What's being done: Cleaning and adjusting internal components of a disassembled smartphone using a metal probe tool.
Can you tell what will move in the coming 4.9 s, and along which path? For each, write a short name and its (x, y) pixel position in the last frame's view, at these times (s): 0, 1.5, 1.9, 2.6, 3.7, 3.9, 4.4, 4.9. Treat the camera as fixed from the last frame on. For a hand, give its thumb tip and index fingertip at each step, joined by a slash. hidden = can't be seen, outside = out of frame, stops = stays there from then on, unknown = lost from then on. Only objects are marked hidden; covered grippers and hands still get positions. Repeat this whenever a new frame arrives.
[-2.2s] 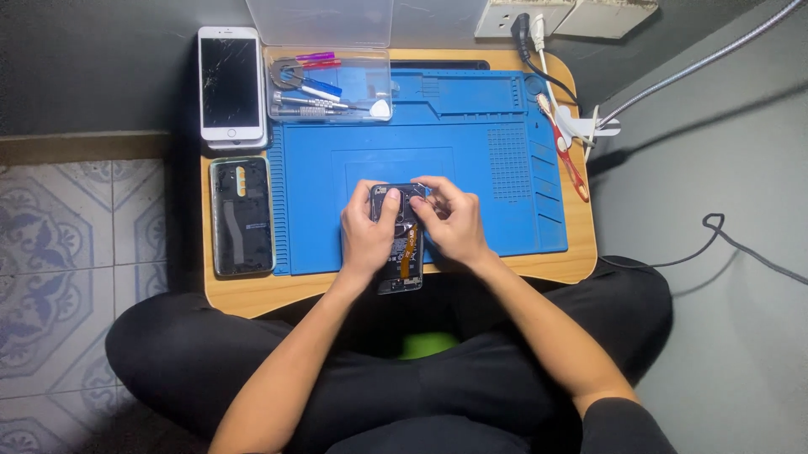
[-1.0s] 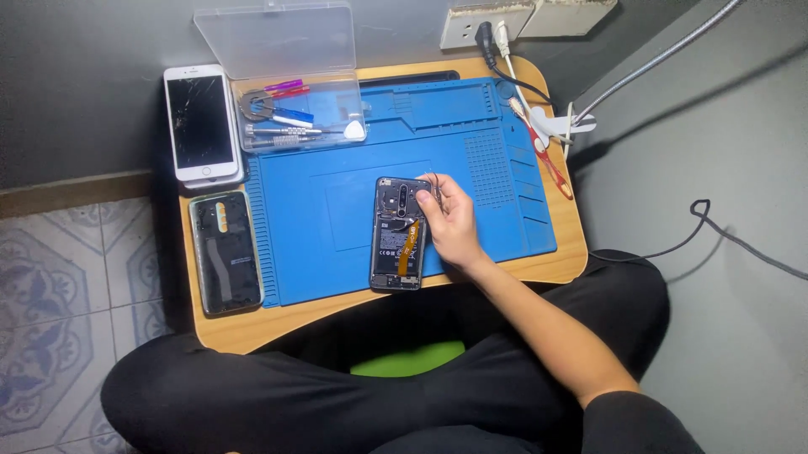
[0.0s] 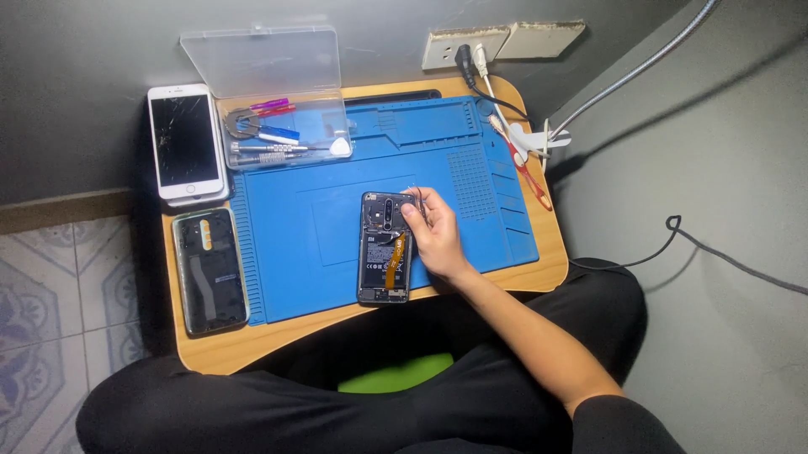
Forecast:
disassembled black smartphone: (386, 248) (369, 262) (369, 266) (371, 268) (378, 267) (380, 269) (378, 261) (376, 260)
metal probe tweezers: (422, 206) (399, 205) (401, 222) (403, 225) (400, 211) (398, 208) (401, 200) (395, 209)
left hand: outside (366, 225)/(372, 217) (371, 236)/(377, 232) (371, 237)/(380, 232) (371, 226)/(378, 225) (369, 224)/(377, 223) (367, 223)/(372, 215) (367, 222)/(368, 210)
right hand: (406, 207)/(399, 198) (398, 211)/(390, 207) (403, 223)/(386, 217) (405, 226)/(387, 223) (399, 212)/(387, 215) (396, 211)/(386, 210) (401, 204)/(388, 197) (394, 214)/(389, 212)

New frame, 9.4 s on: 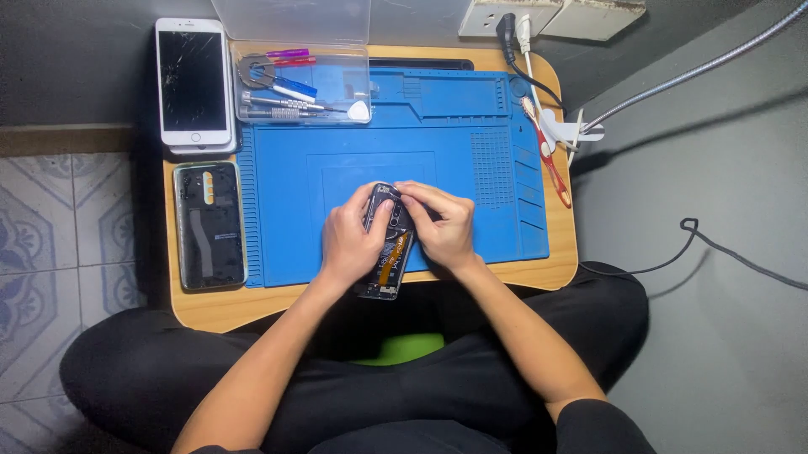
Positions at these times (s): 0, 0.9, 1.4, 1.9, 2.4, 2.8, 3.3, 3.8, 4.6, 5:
metal probe tweezers: (407, 197) (408, 194) (410, 194) (415, 193) (423, 193) (421, 195) (417, 196) (417, 198) (420, 207) (418, 213)
left hand: (385, 202)/(389, 188) (386, 201)/(388, 187) (388, 202)/(388, 186) (385, 201)/(388, 186) (385, 201)/(387, 187) (388, 202)/(390, 187) (391, 204)/(393, 189) (394, 209)/(396, 190) (397, 216)/(397, 195) (395, 222)/(398, 198)
right hand: (405, 195)/(397, 189) (408, 194)/(399, 187) (409, 192)/(401, 184) (414, 193)/(402, 185) (423, 193)/(411, 186) (419, 193)/(407, 187) (411, 195)/(401, 189) (411, 197)/(399, 191) (414, 203)/(411, 210) (403, 209)/(412, 217)

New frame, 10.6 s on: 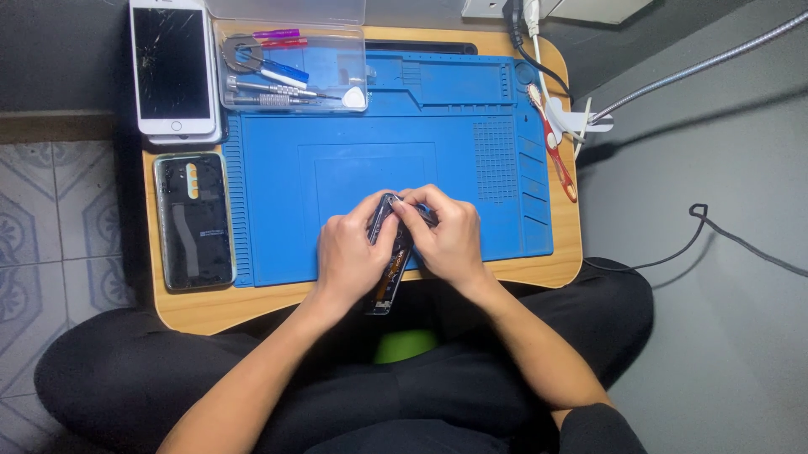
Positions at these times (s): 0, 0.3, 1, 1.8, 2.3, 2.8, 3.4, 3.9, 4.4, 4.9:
disassembled black smartphone: (385, 253) (386, 252) (385, 247) (402, 230) (396, 232) stops
metal probe tweezers: (415, 209) (417, 209) (434, 189) (447, 190) (417, 205) (409, 203) stops
left hand: (391, 217)/(394, 195) (392, 217)/(395, 195) (382, 205)/(383, 186) (393, 220)/(387, 176) (378, 216)/(377, 179) (383, 213)/(379, 179) (381, 213)/(379, 180) stops
right hand: (398, 202)/(404, 214) (399, 202)/(404, 214) (431, 183)/(426, 193) (451, 185)/(441, 194) (407, 197)/(404, 201) (401, 202)/(404, 196) (394, 208)/(397, 209) (395, 208)/(399, 209) (395, 208)/(406, 207) (393, 206)/(415, 212)

